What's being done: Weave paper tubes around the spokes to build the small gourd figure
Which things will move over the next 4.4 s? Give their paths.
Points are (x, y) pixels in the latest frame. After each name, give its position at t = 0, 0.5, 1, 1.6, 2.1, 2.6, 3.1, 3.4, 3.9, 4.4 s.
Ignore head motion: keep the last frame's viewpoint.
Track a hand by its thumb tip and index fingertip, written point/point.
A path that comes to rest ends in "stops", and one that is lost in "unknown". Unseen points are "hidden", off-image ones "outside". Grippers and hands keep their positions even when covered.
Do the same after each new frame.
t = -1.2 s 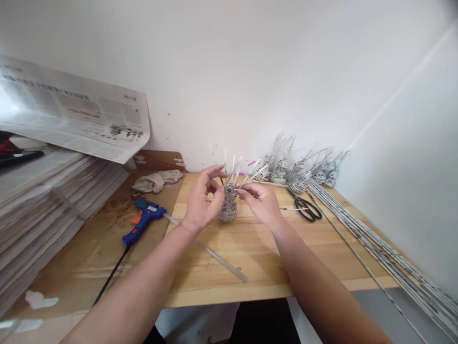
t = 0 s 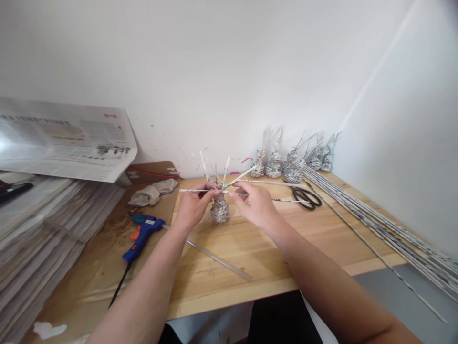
small woven newspaper gourd with spokes and attached weaving tubes: (220, 207) (220, 207) (220, 207) (219, 208) (223, 212) (225, 214) (225, 214) (227, 216) (225, 214) (226, 212)
left hand: (219, 191)/(218, 193) (218, 190)/(218, 192) (217, 191)/(217, 192) (217, 191)/(218, 191) (222, 194)/(221, 195) (226, 198)/(224, 195) (227, 200)/(225, 198) (231, 204)/(228, 203) (228, 197)/(223, 201) (227, 197)/(224, 197)
right hand: (231, 193)/(230, 188) (232, 194)/(230, 187) (233, 191)/(232, 190) (228, 199)/(225, 195) (229, 193)/(227, 191) (237, 184)/(233, 188) unknown

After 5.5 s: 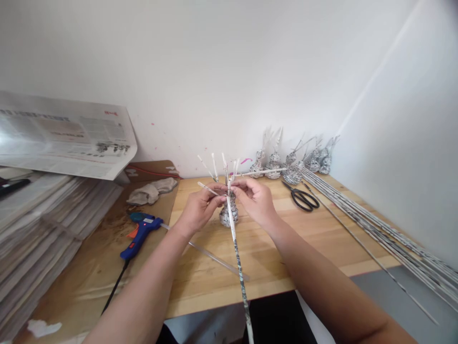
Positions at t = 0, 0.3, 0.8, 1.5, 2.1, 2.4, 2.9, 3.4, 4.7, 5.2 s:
small woven newspaper gourd with spokes and attached weaving tubes: (229, 212) (229, 212) (230, 214) (231, 215) (228, 212) (228, 212) (227, 210) (226, 209) (222, 207) (220, 210)
left hand: (225, 197)/(227, 191) (224, 194)/(225, 192) (230, 199)/(228, 196) (233, 202)/(231, 201) (226, 192)/(221, 197) (224, 191)/(218, 197) (225, 192)/(225, 190) (225, 194)/(227, 190) (221, 189)/(219, 194) (219, 189)/(218, 194)
right hand: (233, 189)/(232, 187) (231, 191)/(229, 190) (228, 194)/(225, 187) (230, 196)/(231, 195) (227, 197)/(230, 192) (227, 197)/(227, 198) (231, 194)/(225, 188) (230, 195)/(228, 190) (231, 195)/(226, 192) (236, 183)/(233, 185)

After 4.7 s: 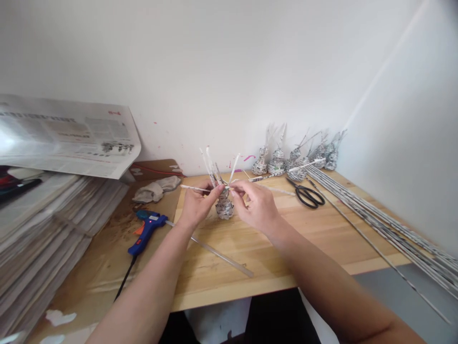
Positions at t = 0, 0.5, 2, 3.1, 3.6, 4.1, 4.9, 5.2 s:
left hand: (224, 187)/(222, 191) (222, 186)/(221, 192) (229, 192)/(228, 191) (232, 195)/(215, 173) (233, 196)/(222, 181) (235, 196)/(231, 182) stops
right hand: (234, 193)/(229, 190) (239, 180)/(236, 183) (234, 188)/(232, 188) (237, 186)/(236, 187) (239, 181)/(239, 187) (241, 178)/(237, 185) (237, 183)/(236, 183) (238, 180)/(237, 184)

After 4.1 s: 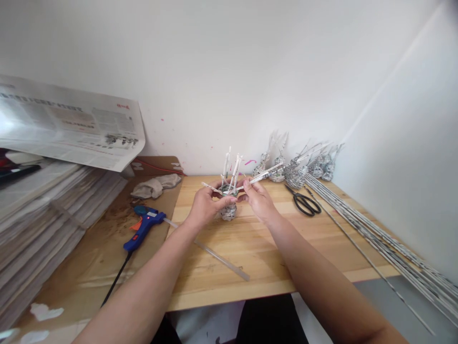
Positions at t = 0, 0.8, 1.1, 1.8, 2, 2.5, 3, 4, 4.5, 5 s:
left hand: (236, 198)/(233, 184) (233, 194)/(228, 186) (235, 194)/(229, 185) (233, 194)/(227, 188) (232, 194)/(227, 185) (234, 197)/(225, 187) (224, 191)/(224, 188) (222, 189)/(221, 173) (225, 194)/(229, 188) (228, 187)/(226, 191)

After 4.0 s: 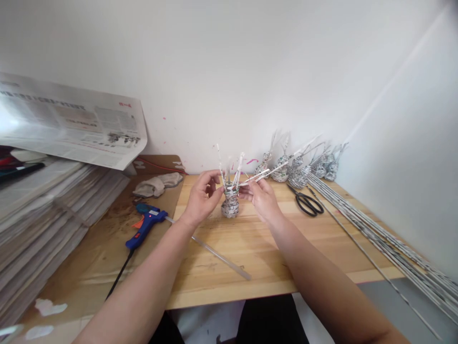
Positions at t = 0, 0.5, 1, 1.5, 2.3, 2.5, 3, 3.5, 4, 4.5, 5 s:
left hand: (224, 188)/(222, 172) (227, 193)/(231, 187) (230, 186)/(227, 190) (231, 188)/(228, 189) (236, 191)/(232, 193) (233, 189)/(229, 194) (231, 188)/(228, 190) (233, 191)/(230, 192) (234, 192)/(233, 195) (231, 188)/(230, 191) (236, 193)/(232, 192)
right hand: (248, 177)/(248, 181) (248, 176)/(247, 181) (243, 179)/(243, 184) (245, 177)/(246, 184) (240, 181)/(243, 185) (239, 181)/(242, 187) (237, 186)/(240, 187) (237, 188)/(238, 191) stops

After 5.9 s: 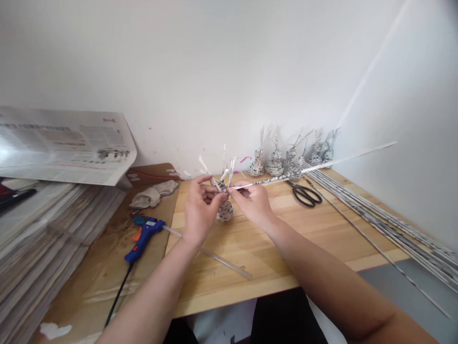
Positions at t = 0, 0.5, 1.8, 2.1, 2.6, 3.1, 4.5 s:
left hand: (224, 192)/(212, 177) (223, 191)/(221, 186) (215, 190)/(213, 191) (216, 188)/(212, 188) (223, 196)/(219, 189) (226, 199)/(229, 195) (223, 195)/(225, 192)
right hand: (227, 189)/(226, 190) (228, 193)/(222, 193) (228, 194)/(225, 191) (222, 202)/(222, 204) (227, 192)/(225, 191) (231, 190)/(223, 188) (228, 191)/(229, 193)

